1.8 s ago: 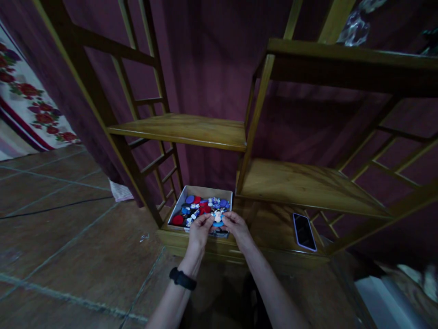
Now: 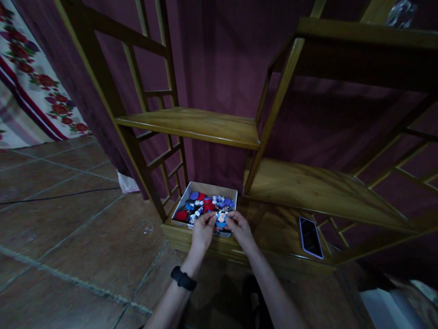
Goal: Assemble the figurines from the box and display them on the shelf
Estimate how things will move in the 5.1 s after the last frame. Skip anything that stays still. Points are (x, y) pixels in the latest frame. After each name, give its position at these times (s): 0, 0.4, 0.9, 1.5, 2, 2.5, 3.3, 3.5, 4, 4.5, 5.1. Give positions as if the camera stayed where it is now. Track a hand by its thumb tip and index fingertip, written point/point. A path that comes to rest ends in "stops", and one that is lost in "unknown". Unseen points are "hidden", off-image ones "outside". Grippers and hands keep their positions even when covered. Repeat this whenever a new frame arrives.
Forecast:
mouse figurine on blue base: (221, 219) (224, 218) (224, 217) (223, 216) (224, 217) (226, 219) (235, 224) (236, 226) (250, 225) (291, 197) (274, 171)
left hand: (219, 217)/(218, 215) (223, 216)/(221, 214) (222, 217)/(219, 212) (221, 217)/(218, 213) (221, 218)/(218, 214) (223, 220)/(221, 215) (231, 225)/(230, 219) (234, 229)/(233, 223) (222, 217)/(223, 209) (219, 218)/(220, 212) (215, 218)/(216, 212)
right hand: (226, 219)/(226, 219) (230, 218)/(230, 217) (230, 217)/(230, 214) (230, 217)/(229, 214) (232, 217)/(230, 215) (229, 220)/(229, 216) (243, 226)/(241, 219) (239, 233)/(237, 221) (252, 233)/(250, 223) (295, 203)/(294, 198) (272, 173)/(273, 168)

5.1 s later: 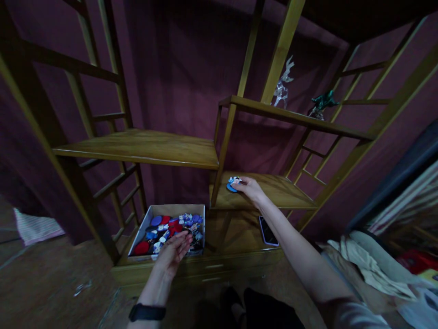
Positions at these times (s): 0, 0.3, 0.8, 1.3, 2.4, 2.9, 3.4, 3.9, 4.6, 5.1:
mouse figurine on blue base: (233, 184) (227, 178) (226, 180) stops
round purple figurine base: (156, 220) (156, 220) (156, 220) (156, 220) (156, 220) (156, 220) (156, 220) (156, 220) (162, 223) (167, 226)
left hand: (186, 238)/(186, 232) (186, 237)/(186, 232) (185, 237)/(185, 231) (183, 236)/(184, 230) (175, 234)/(175, 228) (137, 243)/(131, 237) (121, 245)/(112, 239) (116, 244)/(106, 241) (116, 243)/(108, 238) (130, 238)/(125, 234)
right hand: (232, 185)/(232, 181) (224, 179)/(225, 176) (221, 182)/(224, 180) (222, 184)/(224, 180) (240, 189)/(240, 180) (198, 239)/(195, 239) (186, 223)/(181, 223) (166, 221)/(161, 222) (163, 222)/(162, 226) (169, 220)/(168, 224)

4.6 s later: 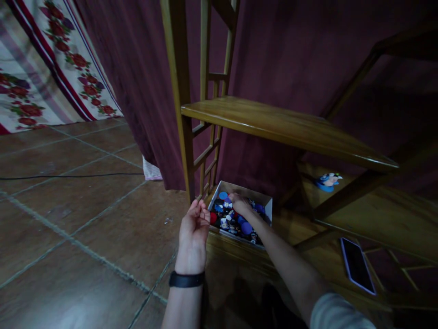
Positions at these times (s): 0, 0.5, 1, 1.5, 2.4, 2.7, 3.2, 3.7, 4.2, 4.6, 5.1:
small white and blue mouse figurine: hidden hidden hidden hidden hidden hidden (244, 211) (271, 227) (272, 225) (271, 223) (271, 221)
round blue figurine base: (223, 196) (223, 196) (223, 196) (217, 202) (205, 214) (205, 213) (212, 214) (244, 220) (257, 222) (258, 224) (260, 221)
left hand: (202, 208)/(197, 201) (211, 208)/(208, 202) (209, 206)/(206, 200) (203, 205)/(201, 200) (203, 205)/(206, 202) (206, 207)/(205, 204) (213, 209)/(214, 203) (245, 213)/(249, 213) (260, 221)/(261, 217) (262, 221)/(260, 221) (265, 221)/(260, 222)
right hand: (231, 199)/(228, 202) (239, 200)/(236, 203) (242, 200)/(239, 201) (224, 196)/(220, 196) (222, 210)/(216, 207) (217, 209)/(216, 209) (247, 210)/(241, 208) (273, 231)/(270, 225) (272, 230)/(268, 221) (271, 227)/(268, 222) (272, 225)/(268, 220)

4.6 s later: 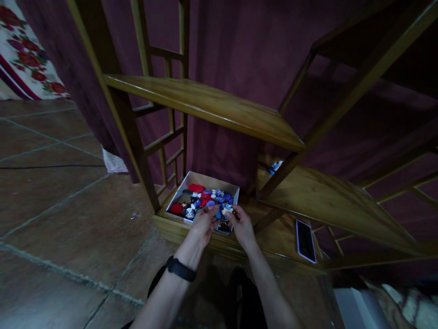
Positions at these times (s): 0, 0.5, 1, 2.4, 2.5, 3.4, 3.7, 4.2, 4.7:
small white and blue mouse figurine: (229, 209) (229, 208) (230, 208) (223, 216) (224, 218) (220, 210) (221, 211) (222, 209) (224, 207)
left hand: (219, 208)/(217, 208) (221, 207)/(217, 209) (225, 211)/(222, 209) (221, 219)/(219, 217) (220, 220)/(219, 218) (217, 214)/(215, 211) (219, 215)/(215, 212) (219, 214)/(216, 211) (220, 211)/(218, 210)
right hand: (227, 213)/(226, 209) (228, 211)/(227, 207) (230, 212)/(229, 207) (224, 219)/(221, 214) (224, 220)/(220, 215) (225, 213)/(222, 210) (225, 212)/(221, 210) (231, 210)/(224, 209) (232, 211)/(229, 209)

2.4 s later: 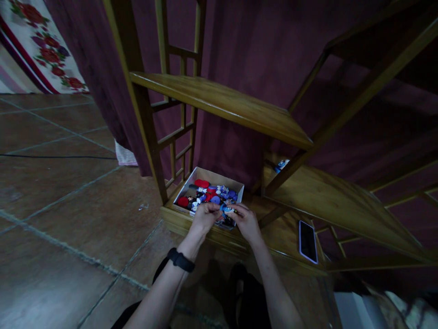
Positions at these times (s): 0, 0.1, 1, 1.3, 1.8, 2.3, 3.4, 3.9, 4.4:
right hand: (229, 213)/(226, 208) (229, 214)/(225, 209) (230, 207)/(227, 204) (231, 207)/(226, 205) (236, 205)/(230, 204) (237, 206)/(234, 203) (236, 205)/(235, 204) (238, 206)/(236, 204) (239, 205)/(238, 204)

